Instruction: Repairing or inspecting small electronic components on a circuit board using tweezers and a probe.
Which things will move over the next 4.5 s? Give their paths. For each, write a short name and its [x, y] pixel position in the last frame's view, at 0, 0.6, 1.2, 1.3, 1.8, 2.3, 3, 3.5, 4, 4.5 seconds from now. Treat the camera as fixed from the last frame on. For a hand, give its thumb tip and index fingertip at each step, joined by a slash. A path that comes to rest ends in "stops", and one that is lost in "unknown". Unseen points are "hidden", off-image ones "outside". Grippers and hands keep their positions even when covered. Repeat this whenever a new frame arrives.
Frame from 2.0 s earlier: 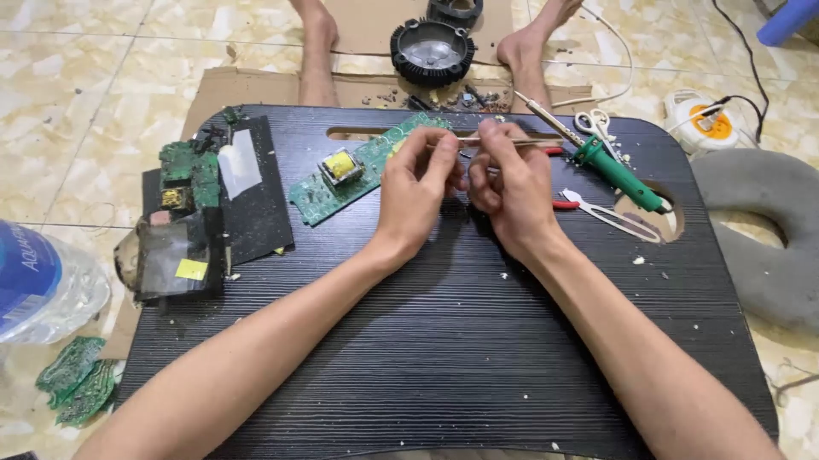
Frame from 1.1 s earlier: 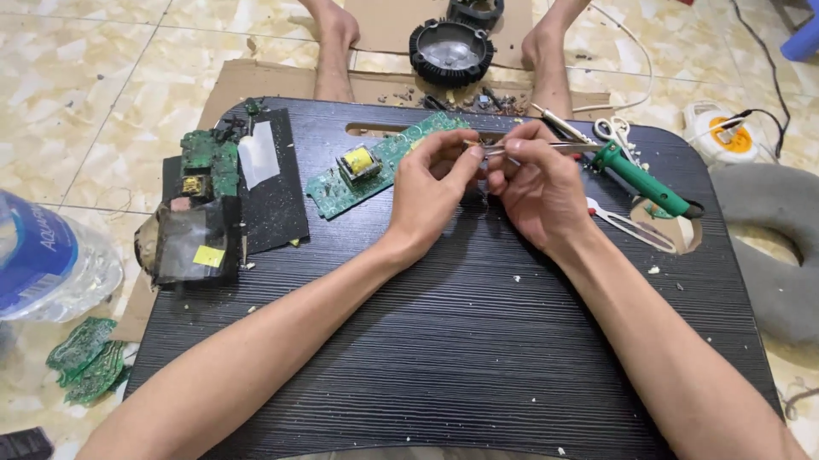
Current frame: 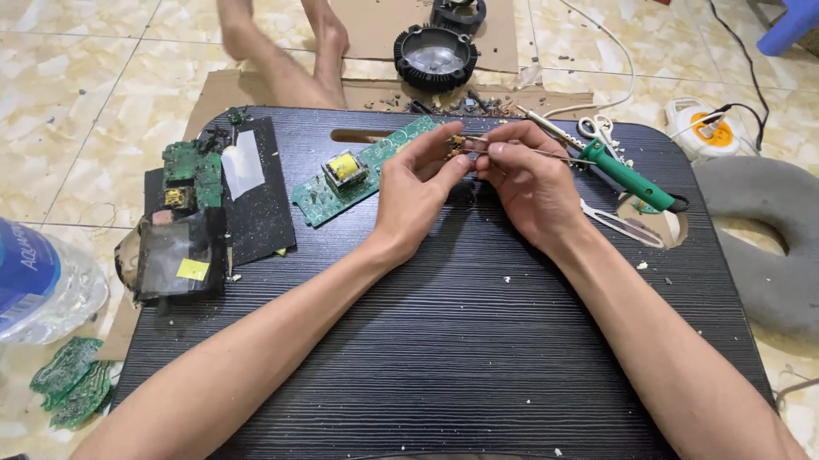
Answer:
right hand: [497, 147]/[494, 132] [495, 144]/[496, 130] [477, 146]/[486, 132] [475, 148]/[484, 135] [482, 146]/[485, 135] [460, 143]/[455, 135] [479, 139]/[485, 127] [468, 145]/[478, 135] [469, 147]/[483, 135] [470, 148]/[488, 138]

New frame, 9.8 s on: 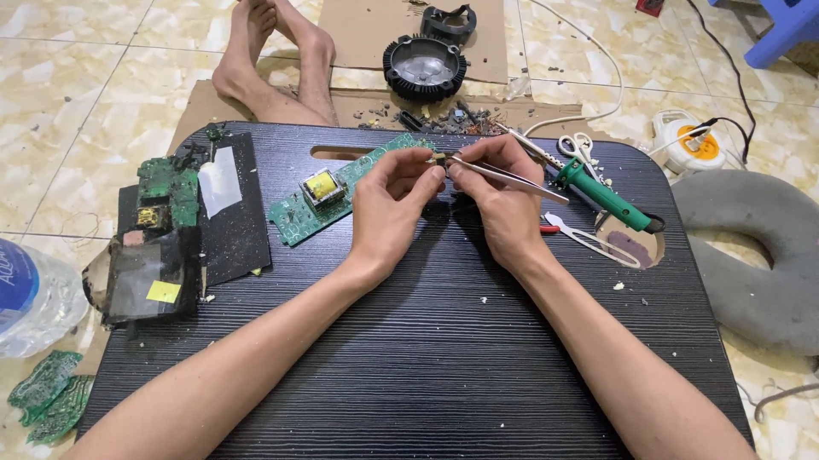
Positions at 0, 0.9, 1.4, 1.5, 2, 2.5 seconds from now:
metal tweezers: [511, 179] [511, 178] [515, 177] [513, 179] [505, 179] [457, 184]
left hand: [443, 170]/[433, 153] [446, 173]/[434, 155] [451, 177]/[441, 156] [450, 177]/[440, 157] [444, 170]/[439, 153] [442, 165]/[423, 139]
right hand: [450, 170]/[464, 158] [451, 168]/[466, 157] [451, 172]/[468, 157] [451, 172]/[465, 157] [449, 175]/[458, 158] [433, 207]/[427, 137]

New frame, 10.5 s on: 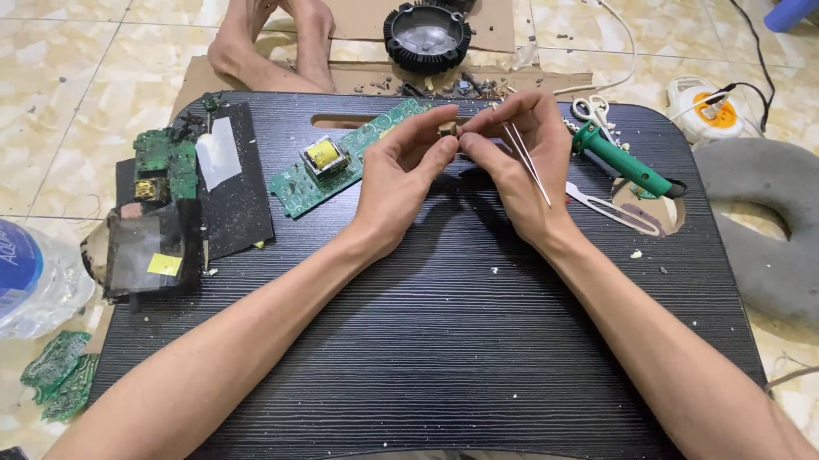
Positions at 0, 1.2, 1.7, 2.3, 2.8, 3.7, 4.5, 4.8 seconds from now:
metal tweezers: [525, 156] [511, 170] [517, 162] [518, 157] [530, 151] [531, 150] [538, 143] [527, 140]
left hand: [459, 140]/[455, 105] [457, 147]/[453, 115] [463, 148]/[453, 114] [467, 155]/[458, 123] [470, 157]/[459, 124] [465, 153]/[453, 125] [453, 147]/[444, 122] [452, 142]/[445, 121]
right hand: [467, 135]/[501, 113] [462, 138]/[489, 125] [463, 137]/[485, 121] [467, 143]/[481, 125] [472, 141]/[487, 126] [465, 145]/[499, 114] [496, 128]/[486, 115] [487, 133]/[487, 130]

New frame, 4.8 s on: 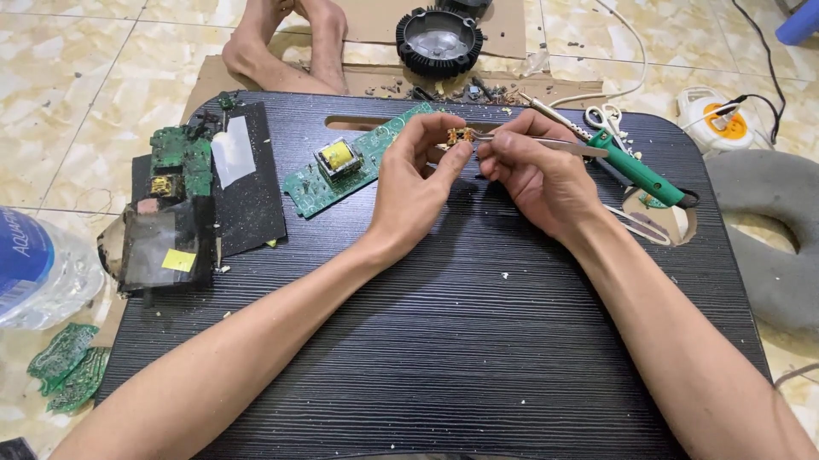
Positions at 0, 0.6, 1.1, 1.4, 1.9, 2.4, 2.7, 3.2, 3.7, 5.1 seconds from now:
left hand: [468, 144]/[462, 124] [472, 142]/[469, 121] [469, 142]/[465, 116] [471, 145]/[469, 121] [467, 145]/[468, 121] [469, 141]/[471, 113] [468, 141]/[472, 114] [471, 146]/[477, 126] [474, 149]/[477, 132] [469, 150]/[467, 128]

